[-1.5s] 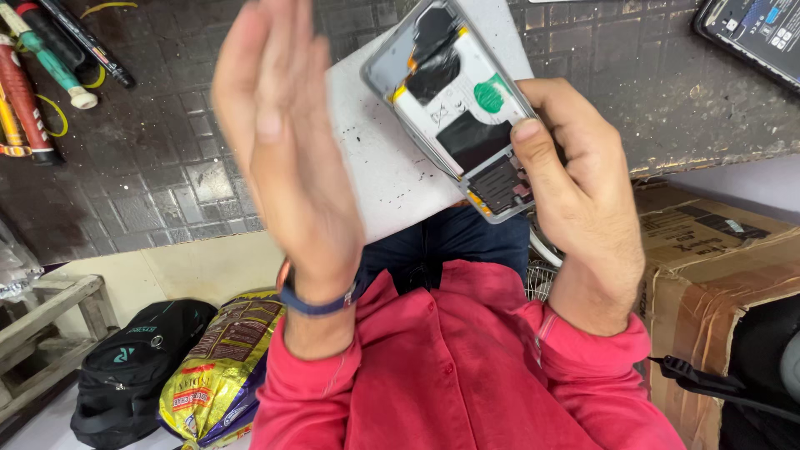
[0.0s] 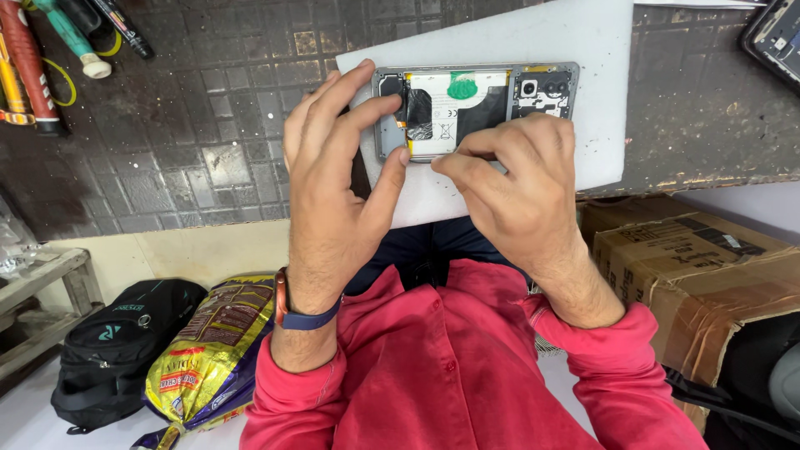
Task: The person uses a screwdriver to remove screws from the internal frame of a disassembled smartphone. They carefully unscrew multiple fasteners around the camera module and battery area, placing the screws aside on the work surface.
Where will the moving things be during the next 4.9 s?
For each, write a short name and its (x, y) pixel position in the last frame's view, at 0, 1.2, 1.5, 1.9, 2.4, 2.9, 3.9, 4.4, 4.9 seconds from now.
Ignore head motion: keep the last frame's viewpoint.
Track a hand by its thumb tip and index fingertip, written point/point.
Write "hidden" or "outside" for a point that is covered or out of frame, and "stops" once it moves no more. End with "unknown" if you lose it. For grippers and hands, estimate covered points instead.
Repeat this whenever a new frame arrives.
silver metal tweezers: hidden hidden hidden hidden (524, 167) (522, 174) (600, 174) (613, 174) (633, 174)
left hand: (401, 153)/(388, 108) (417, 155)/(390, 98) stops
right hand: (458, 167)/(444, 163) (517, 168)/(504, 152) (677, 72)/(685, 32) (764, 64)/(754, 59) (495, 156)/(532, 152) (491, 163)/(529, 163) (567, 155)/(602, 162) (576, 152)/(610, 163) (617, 166)/(635, 160)

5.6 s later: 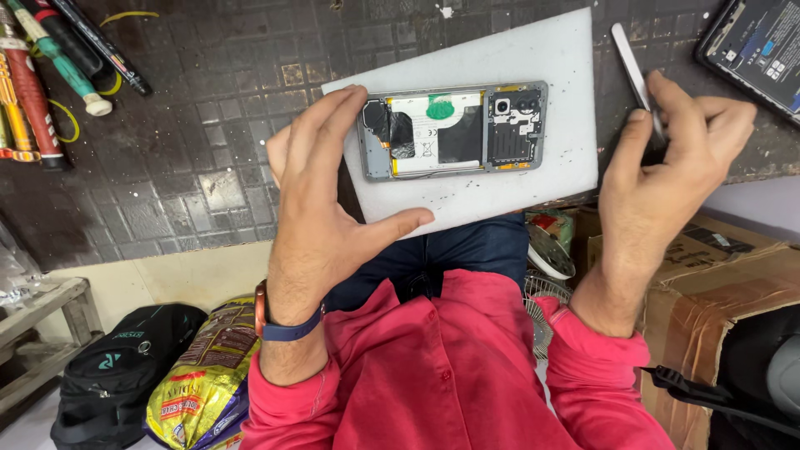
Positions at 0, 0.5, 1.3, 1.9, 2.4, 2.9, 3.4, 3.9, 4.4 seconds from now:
opened grey smartphone with white battery: (452, 131) (452, 131) (452, 131) (460, 143) (459, 144) (456, 145) (457, 149) (460, 145) (474, 134)
grey metal precision screwdriver: hidden hidden hidden hidden hidden hidden (516, 190) (511, 203) (528, 204)
left hand: (421, 218)/(359, 97) (420, 245)/(355, 83) (413, 224)/(372, 94) (410, 207)/(373, 106) (413, 210)/(373, 111) (405, 194)/(372, 115) (417, 216)/(384, 123) (422, 205)/(386, 125) (435, 175)/(393, 113)
right hand: (647, 134)/(651, 99) (644, 126)/(646, 95) (642, 116)/(645, 85) outside unknown

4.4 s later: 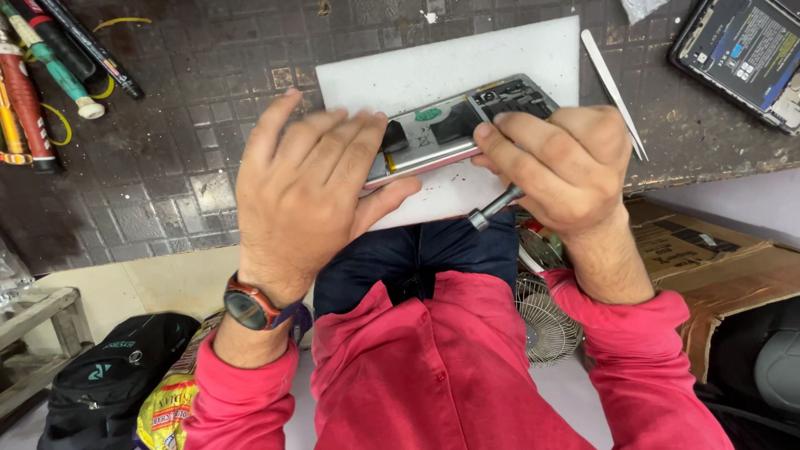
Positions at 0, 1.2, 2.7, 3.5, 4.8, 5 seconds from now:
opened grey smartphone with white battery: (456, 131) (444, 129) (434, 139) stops
grey metal precision screwdriver: (510, 198) (491, 215) (464, 234) (438, 249) (504, 190) (490, 198)
left hand: (420, 171)/(376, 112) (422, 168)/(420, 159) (401, 187)/(401, 161) (387, 187)/(383, 164) (395, 195)/(388, 167) (395, 195)/(388, 167)
right hand: (473, 151)/(480, 131) (451, 178)/(449, 163) (457, 215)/(433, 186) (442, 224)/(413, 189) (468, 193)/(484, 181) (457, 203)/(471, 187)

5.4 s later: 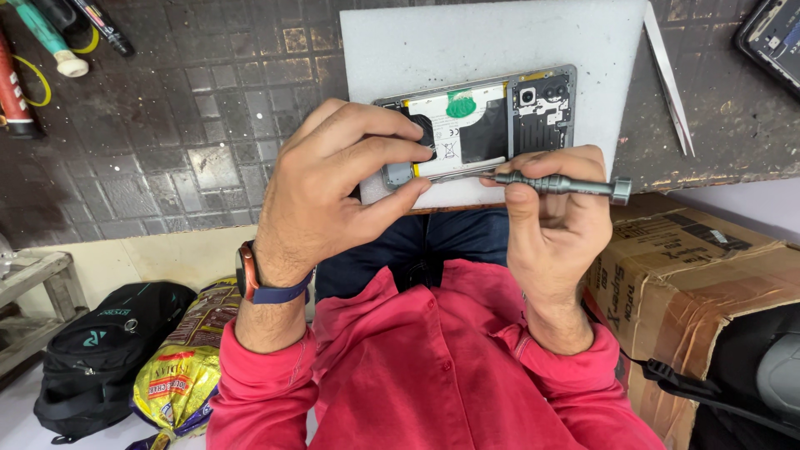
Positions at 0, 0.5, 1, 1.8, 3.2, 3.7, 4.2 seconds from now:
grey metal precision screwdriver: (548, 184) (537, 184) (513, 188) (513, 191) outside hidden hidden
left hand: (419, 178)/(417, 149) (419, 179)/(419, 151) (419, 178)/(419, 151) (414, 176)/(420, 153) (439, 196)/(417, 69) (436, 189)/(416, 81) (433, 187)/(413, 83)
right hand: (510, 183)/(528, 175) (502, 180)/(517, 173) (472, 189)/(492, 169) (472, 190)/(490, 172) outside unknown

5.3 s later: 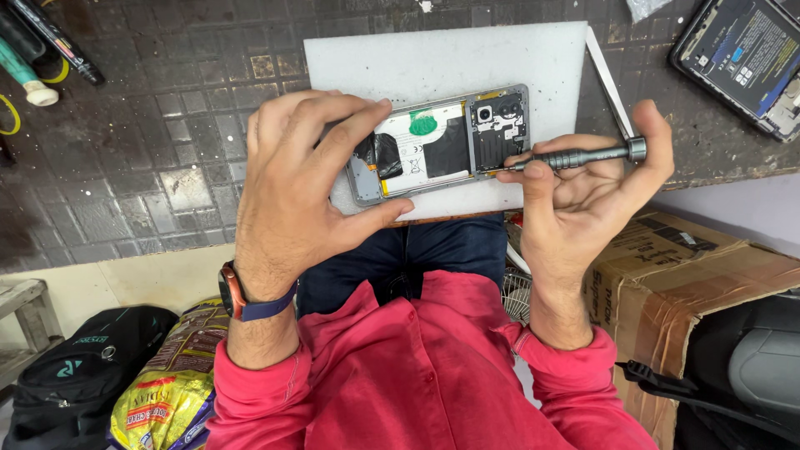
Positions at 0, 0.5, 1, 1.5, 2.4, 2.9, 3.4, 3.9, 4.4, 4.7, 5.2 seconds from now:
grey metal precision screwdriver: (565, 160) (563, 179) (569, 161) (564, 161) (535, 176) (546, 182) (537, 186) (538, 187) (533, 179) (546, 39) (443, 0)
left hand: (406, 205)/(382, 110) (406, 205)/(382, 110) (404, 207)/(382, 110) (405, 206)/(381, 112) (406, 204)/(380, 111) (329, 192)/(212, 67) (202, 192)/(81, 122) (235, 138)/(150, 122) (242, 137)/(182, 115) (254, 131)/(202, 119) (273, 126)/(216, 122)
right hand: (535, 156)/(646, 122) (525, 167)/(641, 151) (526, 153)/(640, 126) (514, 154)/(623, 128) (530, 196)/(582, 135) (497, 193)/(586, 154) (512, 188)/(585, 156) (505, 189)/(587, 153) (510, 181)/(585, 134) (505, 62)/(602, 2) outside

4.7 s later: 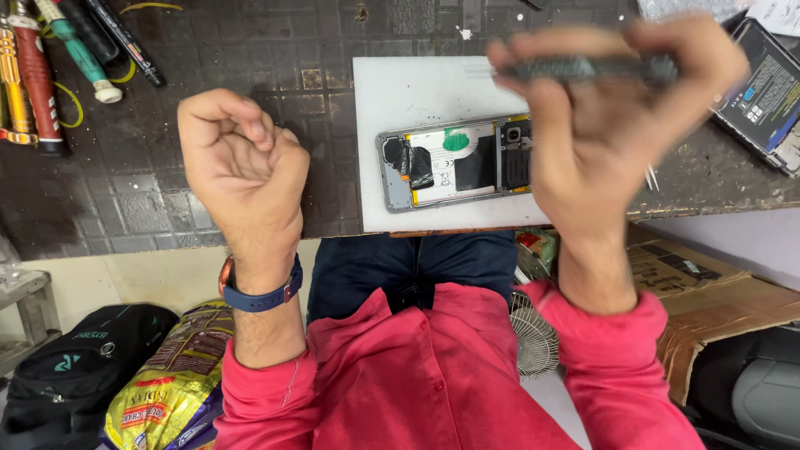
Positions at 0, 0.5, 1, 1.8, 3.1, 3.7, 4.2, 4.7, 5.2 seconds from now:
opened grey smartphone with white battery: (468, 161) (468, 161) (468, 161) (468, 161) (471, 143) stops
grey metal precision screwdriver: (578, 69) (481, 30) (653, 16) (618, 126) (621, 125) (625, 126) (628, 135) (577, 146) (603, 150)
left hand: (294, 136)/(253, 122) (314, 132)/(266, 124) (323, 131)/(287, 124) (596, 49)/(568, 42) (549, 93)/(557, 57) (549, 95)/(558, 59) (547, 94)/(558, 58) (545, 93)/(548, 77) (546, 92)/(550, 77)
right hand: (537, 87)/(632, 39) outside/(451, 1) (603, 36)/outside (586, 132)/(666, 87) (591, 127)/(677, 87) (595, 126)/(685, 84) (592, 135)/(693, 105) (557, 177)/(599, 113) (580, 178)/(638, 99)

